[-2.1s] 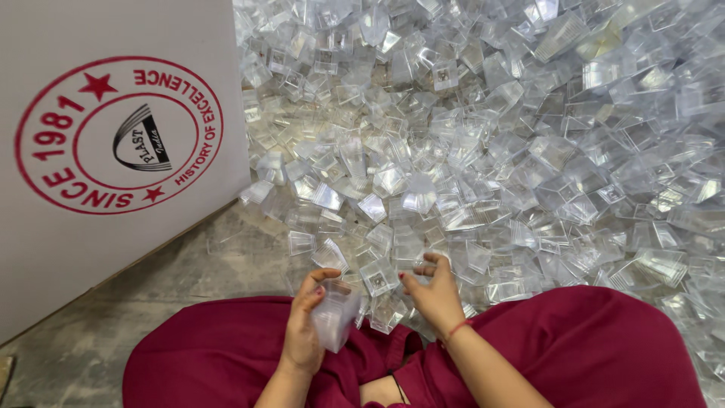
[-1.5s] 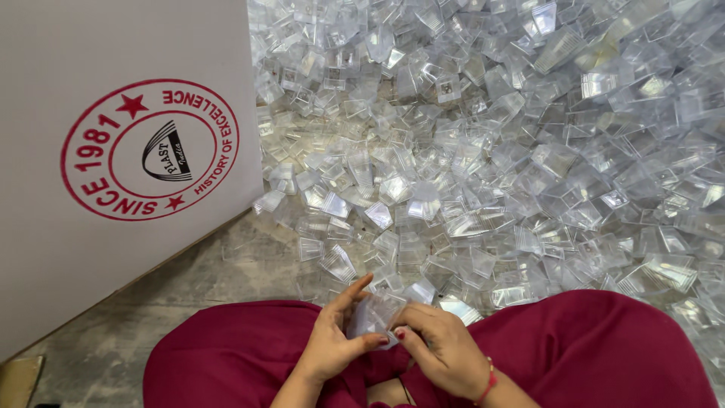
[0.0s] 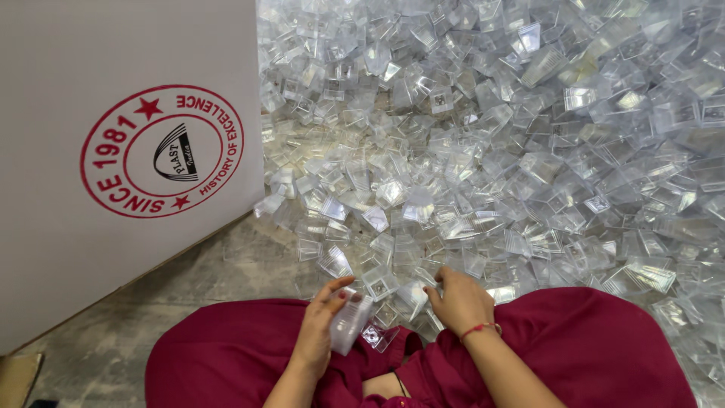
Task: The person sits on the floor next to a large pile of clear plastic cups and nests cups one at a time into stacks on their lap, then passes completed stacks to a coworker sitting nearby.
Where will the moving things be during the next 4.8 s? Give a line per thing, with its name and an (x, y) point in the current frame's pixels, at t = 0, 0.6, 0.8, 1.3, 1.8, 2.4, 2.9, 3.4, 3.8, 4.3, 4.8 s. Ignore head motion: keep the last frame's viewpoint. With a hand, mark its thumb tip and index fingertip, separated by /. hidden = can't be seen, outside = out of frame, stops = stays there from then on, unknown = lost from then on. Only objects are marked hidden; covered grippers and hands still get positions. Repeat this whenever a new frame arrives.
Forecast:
stack of clear plastic cups: (350, 323) (371, 334) (373, 344) (305, 314) outside outside outside stops
left hand: (343, 299)/(352, 280) (383, 352)/(375, 288) (381, 351)/(379, 293) (273, 292)/(306, 273) outside outside outside outside (81, 404)/(1, 407) unknown
right hand: (426, 289)/(439, 281) (394, 319)/(383, 283) (379, 332)/(375, 280) (412, 272)/(404, 260) (419, 266)/(412, 256) (418, 277)/(413, 268) (418, 286)/(414, 276) (415, 288)/(411, 279) (413, 288)/(410, 279) (466, 251)/(466, 244) (412, 300)/(424, 286)

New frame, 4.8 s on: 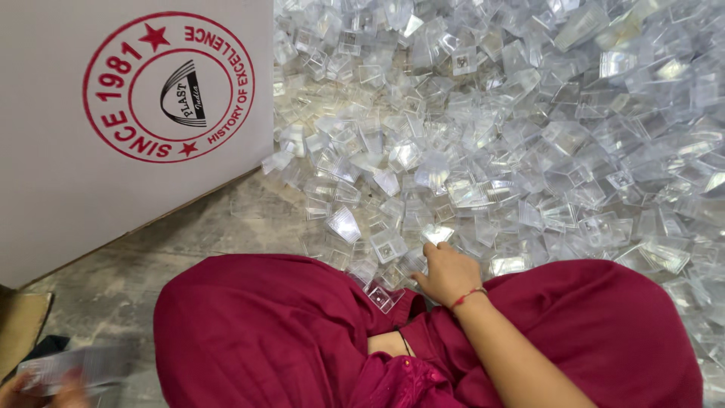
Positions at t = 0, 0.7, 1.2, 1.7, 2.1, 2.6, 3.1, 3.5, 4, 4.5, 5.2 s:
short stack of clear plastic cups: hidden (383, 293) (386, 309) (386, 303) (385, 297) (378, 301) (68, 367) (90, 388) hidden hidden hidden
left hand: (95, 347)/(69, 345) (383, 309)/(376, 274) (397, 319)/(388, 274) (394, 304)/(390, 279) (396, 303)/(388, 273) (394, 303)/(392, 272) (129, 356)/(60, 344) (111, 391)/(10, 353) outside (353, 259)/(351, 247) (382, 276)/(365, 246)
right hand: (418, 268)/(430, 255) (415, 274)/(405, 265) (416, 316)/(402, 306) (417, 306)/(403, 299) (417, 304)/(400, 300) (405, 311)/(391, 302) (426, 274)/(412, 267) (430, 269)/(416, 264) (432, 267)/(420, 262) (477, 234)/(479, 226) (431, 245)/(434, 234)

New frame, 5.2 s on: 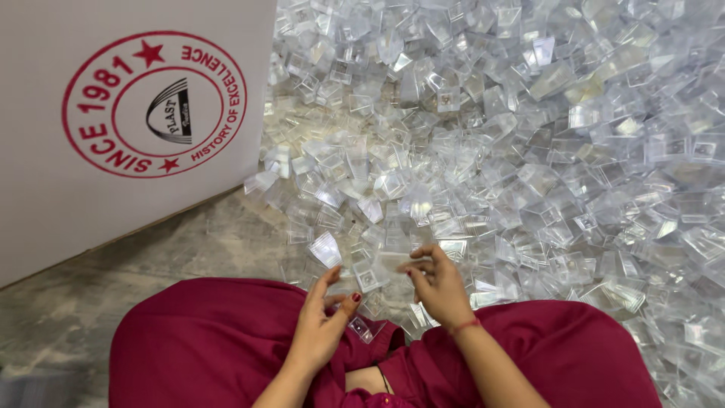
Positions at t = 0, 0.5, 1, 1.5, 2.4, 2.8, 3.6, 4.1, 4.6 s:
short stack of clear plastic cups: (394, 263) (370, 311) (356, 321) (340, 310) (357, 317) (357, 310) (379, 296) (362, 317) (363, 335)
clear plastic cup: hidden hidden hidden hidden hidden hidden (432, 266) (434, 302) (406, 320)
left hand: (360, 302)/(344, 270) (371, 322)/(364, 279) (369, 329)/(369, 288) (326, 287)/(341, 281) (367, 317)/(367, 281) (361, 306)/(362, 284) (389, 292)/(379, 266) (367, 316)/(373, 283) (371, 336)/(372, 300)
right hand: (410, 272)/(413, 261) (398, 313)/(401, 296) (383, 330)/(381, 322) (416, 271)/(428, 257) (371, 303)/(370, 290) (433, 283)/(440, 264) (448, 277)/(439, 259) (455, 297)/(448, 284) (425, 320)/(426, 314)

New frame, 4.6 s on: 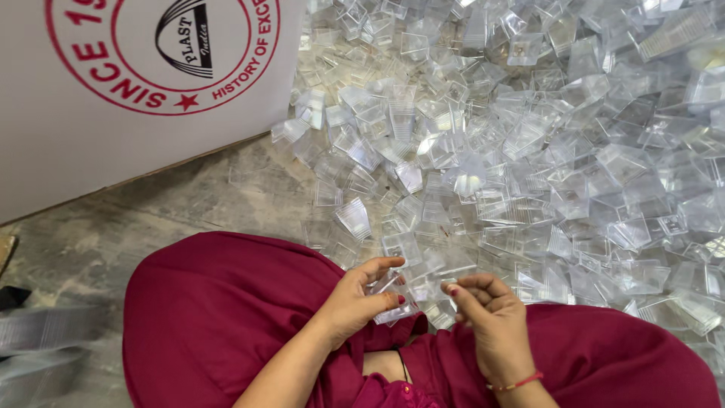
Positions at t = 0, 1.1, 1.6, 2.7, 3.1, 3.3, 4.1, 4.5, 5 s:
short stack of clear plastic cups: (391, 297) (389, 307) (380, 295) (395, 278) outside outside (59, 339) hidden hidden
short stack of clear plastic cups: hidden hidden hidden (474, 257) (462, 234) (457, 228) (456, 224) (434, 243) (397, 276)
left hand: (399, 300)/(404, 263) (405, 297)/(406, 275) (384, 271)/(389, 266) (393, 258)/(406, 246) (52, 320)/outside (32, 359)/outside (109, 338)/outside (205, 285)/(170, 257) (398, 283)/(383, 226)
right hand: (457, 291)/(459, 285) (463, 296)/(451, 289) (465, 238)/(462, 231) (498, 256)/(491, 253) (479, 229)/(476, 227) (473, 221)/(472, 220) (484, 226)/(482, 222) (477, 228)/(475, 221) (430, 269)/(416, 267)

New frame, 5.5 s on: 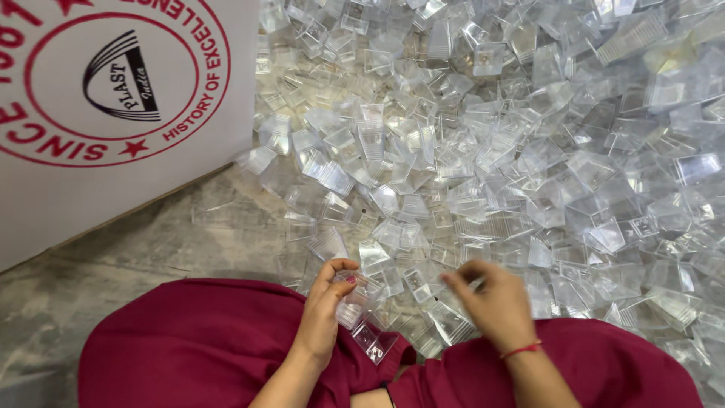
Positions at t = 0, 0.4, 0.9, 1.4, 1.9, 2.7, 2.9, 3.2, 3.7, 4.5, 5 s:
short stack of clear plastic cups: (352, 301) (365, 301) (376, 298) (375, 299) (360, 286) (139, 315) outside outside (7, 361) hidden hidden
left hand: (351, 285)/(359, 269) (379, 299)/(377, 273) (393, 315)/(381, 272) (395, 312)/(379, 278) (375, 287)/(367, 248) (134, 313)/(126, 267) outside (23, 380)/outside (28, 370)/outside (51, 338)/outside (358, 296)/(346, 255)
right hand: (442, 279)/(453, 275) (433, 278)/(428, 274) (411, 312)/(402, 304) (420, 309)/(399, 299) (407, 284)/(397, 271) (432, 208)/(425, 203) (435, 196)/(429, 192) (442, 198)/(437, 195) (444, 202)/(438, 199) (430, 237)/(424, 226) (383, 303)/(372, 298)

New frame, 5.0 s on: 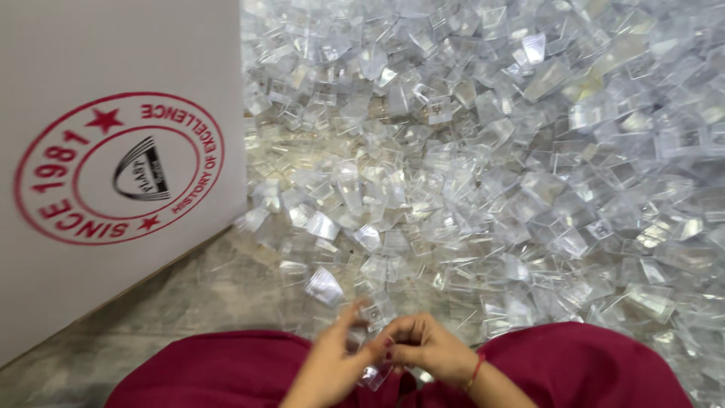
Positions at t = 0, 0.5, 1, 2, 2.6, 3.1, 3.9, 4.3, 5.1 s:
short stack of clear plastic cups: (372, 340) (374, 346) (385, 327) (381, 337) (367, 337) (371, 335) (367, 340) (387, 350) (326, 327)
left hand: (365, 345)/(350, 305) (378, 344)/(368, 314) (401, 346)/(382, 295) (401, 358)/(382, 298) (384, 353)/(375, 303) (370, 332)/(372, 296) (363, 318)/(373, 304) (392, 345)/(392, 318) (319, 296)/(330, 303)
right hand: (391, 349)/(380, 345) (453, 249)/(459, 239) (424, 339)/(408, 332) (423, 347)/(411, 339) (459, 323)/(449, 312) (429, 323)/(415, 314) (440, 323)/(431, 301) (423, 341)/(417, 342) (385, 307)/(380, 268)

